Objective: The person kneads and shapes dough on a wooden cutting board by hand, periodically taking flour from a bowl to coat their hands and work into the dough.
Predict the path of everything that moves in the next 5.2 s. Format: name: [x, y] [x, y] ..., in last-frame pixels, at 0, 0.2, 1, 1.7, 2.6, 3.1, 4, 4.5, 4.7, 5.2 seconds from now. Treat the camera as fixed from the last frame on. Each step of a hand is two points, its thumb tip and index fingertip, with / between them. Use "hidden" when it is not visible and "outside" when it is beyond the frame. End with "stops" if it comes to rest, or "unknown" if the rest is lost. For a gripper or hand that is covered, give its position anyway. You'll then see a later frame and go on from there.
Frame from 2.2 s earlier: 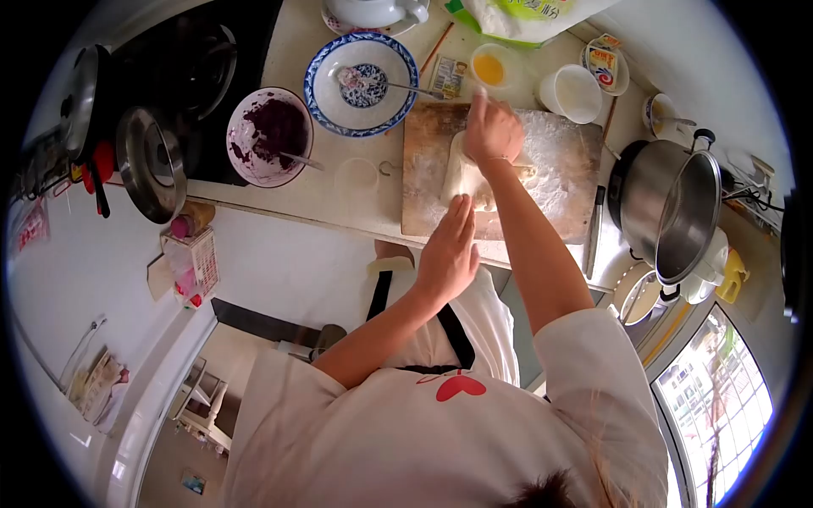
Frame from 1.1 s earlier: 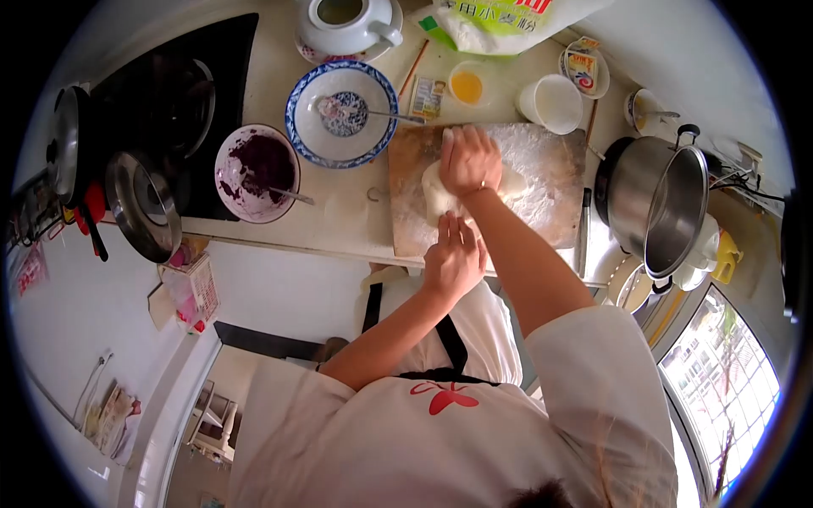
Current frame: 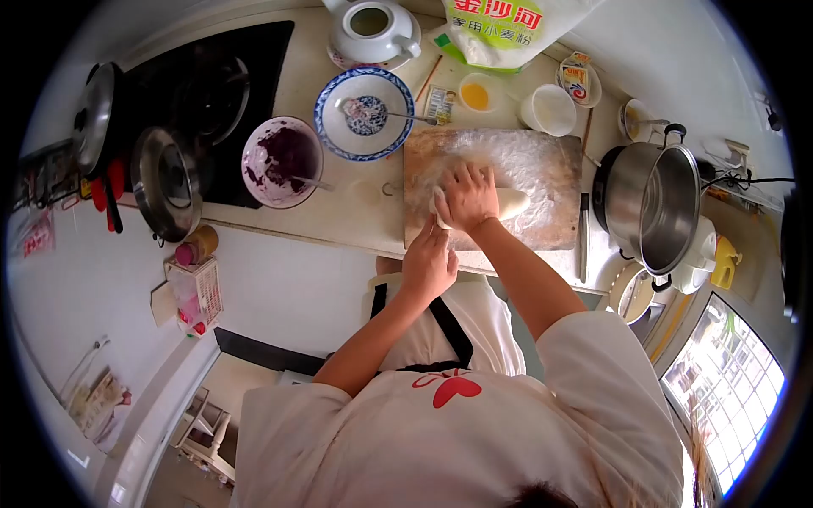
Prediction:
white dough: [478, 203] [477, 187] [482, 185] [491, 198] [485, 185] [491, 198] [488, 181] [477, 205] [479, 188] [487, 186]
left hand: [448, 251]/[446, 228] [457, 239]/[455, 222] [460, 202]/[455, 179] [487, 245]/[493, 214] [487, 259]/[493, 207] [486, 252]/[490, 212] [483, 246]/[480, 213] [473, 253]/[477, 221] [483, 250]/[480, 214] [479, 247]/[480, 214]
right hand: [439, 192]/[448, 177] [445, 148]/[449, 139] [508, 189]/[514, 175] [507, 156]/[510, 160] [506, 122]/[511, 127] [511, 164]/[511, 185] [523, 119]/[497, 144] [463, 181]/[480, 172] [484, 157]/[489, 152] [516, 124]/[494, 151]

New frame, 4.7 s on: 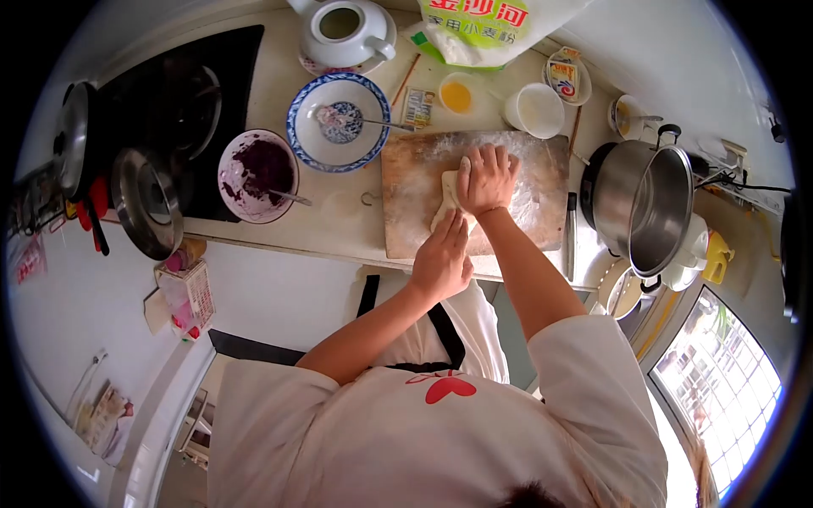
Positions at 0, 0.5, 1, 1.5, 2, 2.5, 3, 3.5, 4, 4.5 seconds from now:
white dough: [460, 196] [469, 193] [453, 212] [456, 183] [447, 207] [448, 190] [461, 216] [456, 253] [474, 250] [451, 209]
left hand: [465, 259]/[462, 222] [461, 256]/[461, 222] [452, 265]/[459, 236] [470, 273]/[463, 226] [455, 261]/[458, 227] [453, 248]/[453, 229] [468, 186]/[474, 159] [435, 268]/[449, 249] [453, 250]/[471, 223] [448, 234]/[432, 180]
right hand: [465, 163]/[471, 157] [499, 128]/[476, 155] [432, 193]/[438, 165] [472, 120]/[469, 136] [448, 186]/[460, 185] [464, 136]/[483, 119] [480, 181]/[484, 160] [464, 270]/[475, 240] [478, 261]/[481, 230] [514, 111]/[514, 102]

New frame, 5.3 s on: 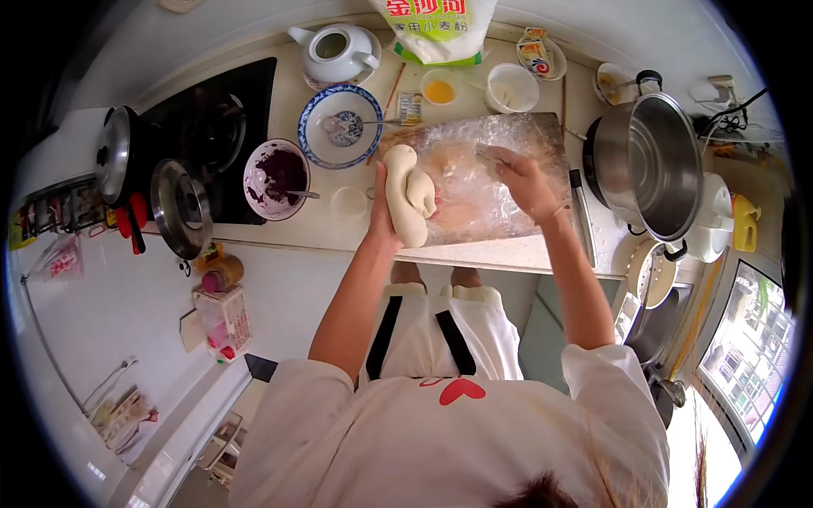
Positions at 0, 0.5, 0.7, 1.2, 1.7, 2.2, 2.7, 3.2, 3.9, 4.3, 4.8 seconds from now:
white dough: [409, 196] [404, 210] [426, 205] [460, 187] [449, 181] [453, 186] [454, 181] [435, 185] [457, 193] [458, 191] [453, 177]
left hand: [373, 163]/[425, 171] [371, 179]/[425, 186] [416, 177]/[437, 181] [467, 183]/[458, 174] [460, 196]/[429, 177] [429, 147]/[419, 137] [458, 207]/[453, 189] [458, 223]/[450, 196] [450, 221]/[447, 190] [455, 217]/[456, 194] [452, 243]/[451, 201]
right hand: [494, 169]/[483, 153] [411, 227]/[413, 182] [477, 211]/[481, 184] [475, 188]/[474, 187] [466, 159]/[469, 154] [459, 139]/[462, 151] [468, 131]/[475, 148] [423, 135]/[432, 136] [482, 128]/[472, 154] [465, 148]/[476, 175] [460, 114]/[463, 131]

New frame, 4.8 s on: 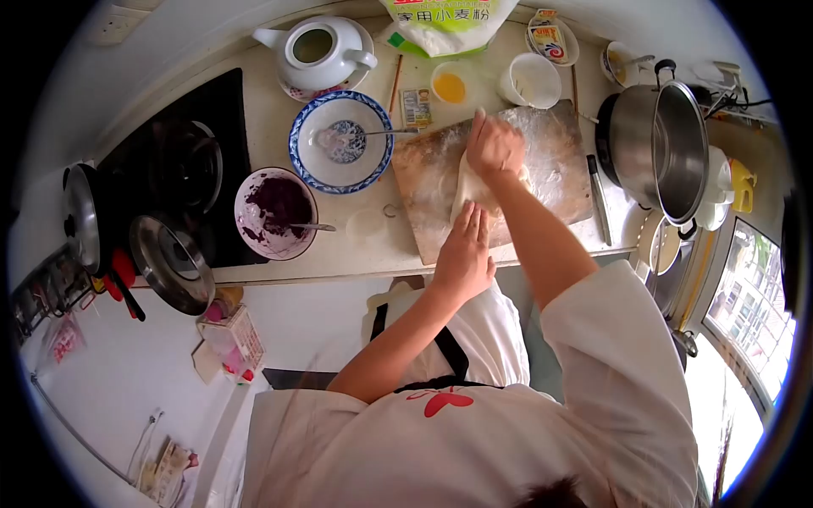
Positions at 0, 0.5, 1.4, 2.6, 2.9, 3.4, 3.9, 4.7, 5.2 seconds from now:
white dough: [480, 185] [499, 196] [493, 182] [506, 206] [498, 212] [494, 186] [530, 209] [526, 174] [490, 210]
left hand: [488, 256]/[482, 212] [485, 233]/[484, 212] [492, 234]/[492, 192] [497, 227]/[482, 193] [483, 230]/[481, 194] [487, 221]/[479, 191] [536, 190]/[528, 175] [518, 142]/[498, 109] [477, 198]/[472, 184]
right hand: [479, 113]/[481, 129] [509, 134]/[507, 155] [490, 127]/[492, 143] [517, 162]/[519, 178] [493, 180]/[506, 169] [497, 123]/[491, 145] [545, 188]/[536, 199] [551, 127]/[537, 139] [498, 169]/[505, 166]

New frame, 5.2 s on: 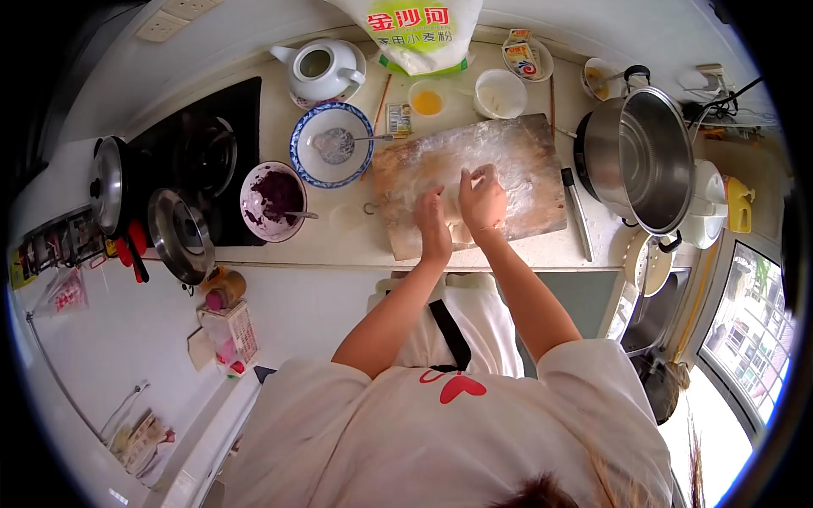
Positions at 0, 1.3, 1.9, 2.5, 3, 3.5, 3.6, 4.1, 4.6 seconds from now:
white dough: [456, 211] [452, 223] [476, 176] [465, 200] [446, 228] [464, 197] [471, 188] [472, 211] [460, 217]
left hand: [441, 197]/[441, 187] [449, 220]/[448, 214] [482, 133]/[473, 118] [453, 205]/[443, 180] [425, 195]/[422, 190] [480, 168]/[466, 144] [487, 157]/[473, 134] [463, 188]/[472, 168] [454, 211]/[454, 201]
right hand: [464, 174]/[474, 172] [459, 188]/[463, 193] [472, 155]/[494, 139] [498, 187]/[495, 193] [440, 198]/[447, 209] [454, 172]/[464, 158] [460, 162]/[467, 151] [484, 160]/[480, 168] [461, 180]/[471, 185]

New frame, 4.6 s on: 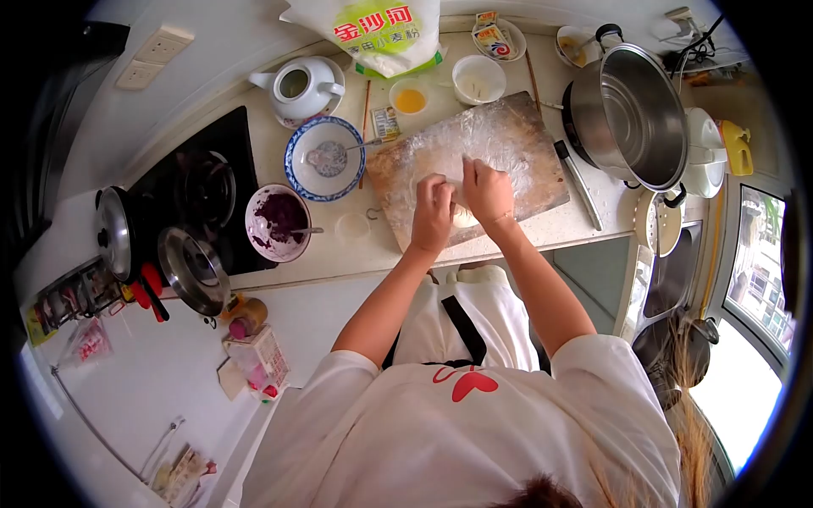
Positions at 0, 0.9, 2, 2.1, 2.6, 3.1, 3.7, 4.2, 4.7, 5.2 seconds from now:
white dough: [460, 207] [469, 175] [462, 185] [465, 177] [471, 179] [453, 209] [464, 166] [482, 176] [460, 187] [457, 168]
left hand: [453, 202]/[452, 192] [463, 116]/[459, 118] [454, 149]/[425, 140] [457, 136]/[428, 129] [458, 158]/[449, 140] [428, 184]/[426, 177] [478, 117]/[462, 104] [475, 163]/[464, 145] [439, 153]/[428, 148] [480, 106]/[467, 99]
right hand: [455, 171]/[466, 174] [471, 128]/[476, 131] [438, 162]/[457, 129] [442, 152]/[463, 120] [498, 138]/[501, 135] [448, 180]/[462, 172] [472, 130]/[493, 109] [510, 151]/[510, 163] [448, 168]/[455, 144] [478, 128]/[498, 115]

